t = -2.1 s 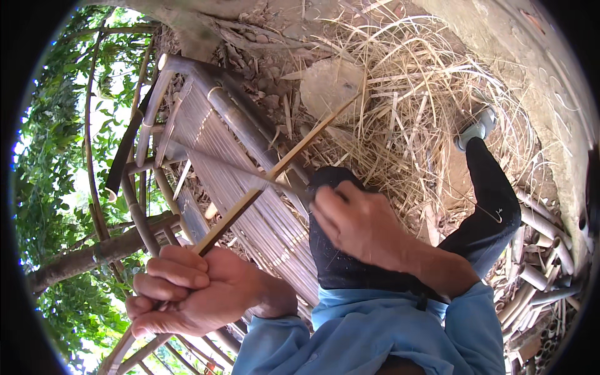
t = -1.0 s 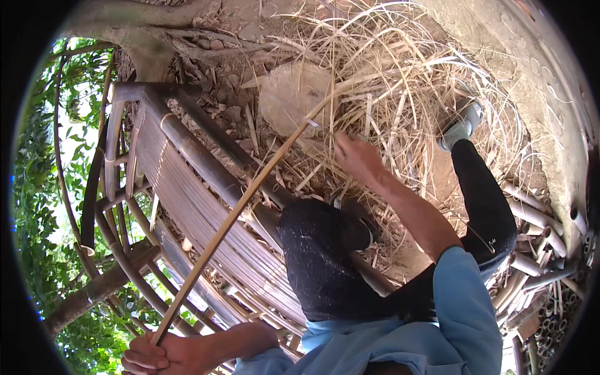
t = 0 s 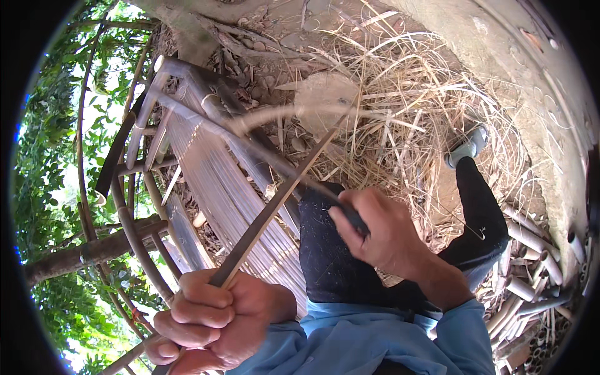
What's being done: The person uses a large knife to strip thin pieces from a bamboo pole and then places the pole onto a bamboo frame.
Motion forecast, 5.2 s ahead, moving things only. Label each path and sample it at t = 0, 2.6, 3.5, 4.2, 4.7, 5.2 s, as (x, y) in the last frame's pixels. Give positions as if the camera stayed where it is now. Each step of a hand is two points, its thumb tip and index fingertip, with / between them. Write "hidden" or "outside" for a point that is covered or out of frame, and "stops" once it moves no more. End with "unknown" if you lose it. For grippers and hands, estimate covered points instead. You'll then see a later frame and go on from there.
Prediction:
large knife with black handle: (272, 159) (359, 111) (349, 131) (339, 130) (252, 218) (323, 138)
long thin bamboo strip: (275, 204) (279, 172) (288, 172) (290, 176) (280, 194) (289, 191)
left hand: outside/(184, 353) (127, 324)/(137, 304) (157, 369)/(157, 360) outside/(168, 360) outside/(189, 349) outside/(188, 347)
right hand: (336, 209)/(351, 202) (370, 141)/(375, 136) (356, 150)/(359, 148) (359, 158)/(365, 154) (331, 244)/(329, 228) (351, 178)/(356, 173)

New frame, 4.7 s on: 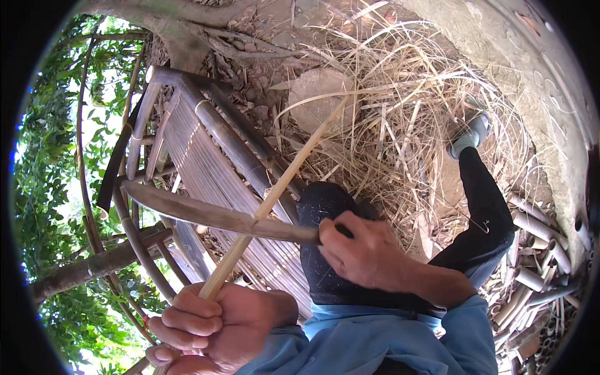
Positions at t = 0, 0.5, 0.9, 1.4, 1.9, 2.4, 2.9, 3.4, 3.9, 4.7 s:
large knife with black handle: (248, 224) (319, 139) (330, 135) (364, 115) (315, 133) (403, 121) (507, 89) (405, 127) (432, 163) (396, 176)
long thin bamboo strip: (269, 202) (282, 196) (281, 181) (283, 180) (284, 180) (221, 160) outside (329, 144) (390, 191) (367, 229)
left hand: outside/(187, 351) outside/(188, 349) (160, 366)/(180, 348) (155, 361)/(174, 348) (151, 356)/(169, 345) (196, 183)/(201, 166) (202, 62)/(200, 36) (328, 242)/(338, 213) (353, 270)/(357, 251) (337, 298)/(351, 282)
right hand: (329, 246)/(325, 231) (350, 177)/(355, 172) (357, 156)/(362, 154) (373, 143)/(376, 142) (340, 162)/(349, 163) (395, 134)/(403, 126) (497, 148)/(500, 163) (443, 243)/(476, 215) (448, 253)/(494, 212) (427, 259)/(477, 212)

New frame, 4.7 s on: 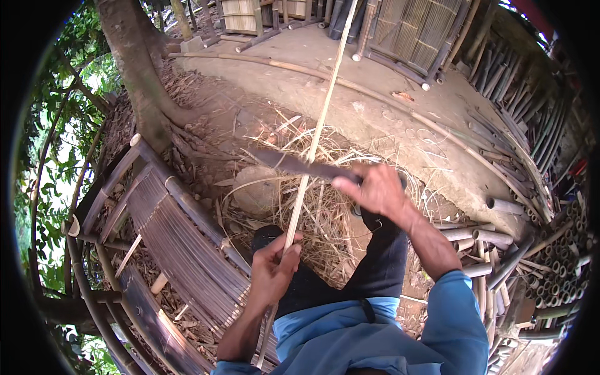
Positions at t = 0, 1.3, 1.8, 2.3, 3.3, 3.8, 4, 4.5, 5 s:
large knife with black handle: (309, 168) (307, 153) (286, 213) (370, 114) (301, 198) (305, 197) (353, 142) (306, 191) (310, 196)
long thin bamboo strip: (303, 187) (287, 204) (287, 199) (330, 204) (297, 202) (297, 199) (306, 203) (289, 207) (296, 216)
left hand: (298, 246)/(303, 237) (293, 239)/(295, 222) (287, 249)/(288, 236) (275, 306)/(278, 290) (291, 241)/(291, 243) (276, 277)/(273, 281) (260, 307)/(261, 310) (282, 257)/(281, 253) (291, 252)/(291, 247)
right hand: (334, 192)/(356, 183) (341, 173)/(350, 173) (321, 210)/(338, 199) (352, 138)/(351, 144) (326, 207)/(338, 205) (329, 200)/(342, 197) (358, 154)/(367, 169) (326, 205)/(337, 209) (319, 219)/(337, 222)

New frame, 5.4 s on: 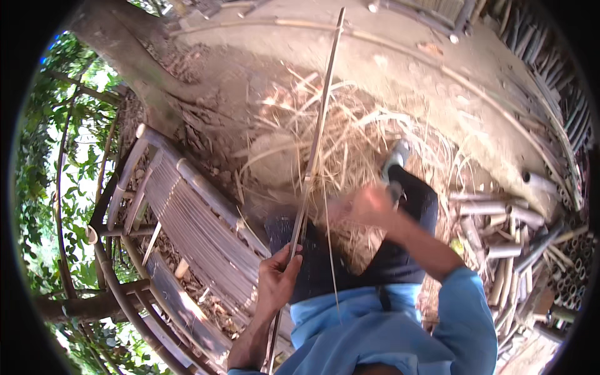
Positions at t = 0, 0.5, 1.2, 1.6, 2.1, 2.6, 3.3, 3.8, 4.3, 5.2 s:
large knife with black handle: (305, 210) (404, 81) (329, 159) (307, 200) (387, 75) (319, 141) (325, 147) (309, 197) (415, 74) (297, 175)
long thin bamboo strip: (306, 192) (351, 197) (317, 195) (309, 192) (325, 220) (307, 200) (304, 195) (314, 196) (355, 218) (213, 230)
left hand: (300, 256)/(300, 248) (295, 322)/(296, 313) (313, 231)/(315, 221) (305, 253)/(308, 243) (294, 315)/(299, 313) (295, 279)/(299, 275) (301, 240)/(304, 233) (303, 261)/(305, 252) (274, 332)/(277, 331) (114, 301)/(132, 271)
right hand: (338, 171)/(362, 175) (417, 103)/(433, 114) (343, 192)/(360, 189) (339, 192)/(358, 187) (399, 99)/(407, 110) (352, 158)/(367, 165) (347, 173)/(360, 176) (336, 201)/(356, 191) (427, 108)/(422, 91) (294, 205)/(297, 202)

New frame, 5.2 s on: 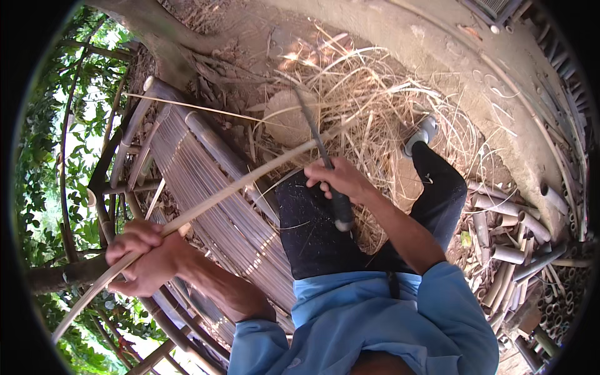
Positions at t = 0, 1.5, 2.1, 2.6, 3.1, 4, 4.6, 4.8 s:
large knife with black handle: (317, 139) (273, 159) (302, 137) (281, 129) (265, 145) (265, 143) (268, 150) (288, 127)
long thin bamboo strip: (216, 199) (268, 157) (270, 154) (259, 154) (256, 160) stops
left hand: (104, 285)/(121, 252) (172, 237)/(211, 208) (173, 199)/(206, 189) (161, 219)/(193, 207) (157, 226)/(185, 214) (154, 228)/(173, 216) (151, 226)/(167, 216) (155, 221)/(167, 209)
right hand: (310, 172)/(313, 169) (302, 160)/(310, 154) (320, 149)/(325, 143) (305, 153)/(312, 148) (301, 153)/(308, 147) (295, 158)/(302, 151) (305, 154)/(312, 152) (312, 143)/(317, 139)

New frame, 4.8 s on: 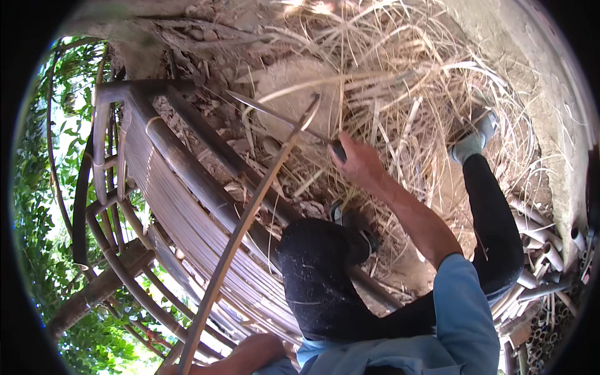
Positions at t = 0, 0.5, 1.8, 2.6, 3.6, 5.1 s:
large knife with black handle: (292, 123) (293, 130) (295, 130) (294, 119) (232, 189) (145, 222)
long thin bamboo strip: (240, 231) (234, 237) (233, 237) (238, 234) outside (186, 248)
right hand: (331, 149)/(339, 143) (325, 162)/(336, 153) (329, 161)/(341, 156) (337, 148)/(344, 144) (280, 235)/(300, 227) (170, 206)/(154, 203)

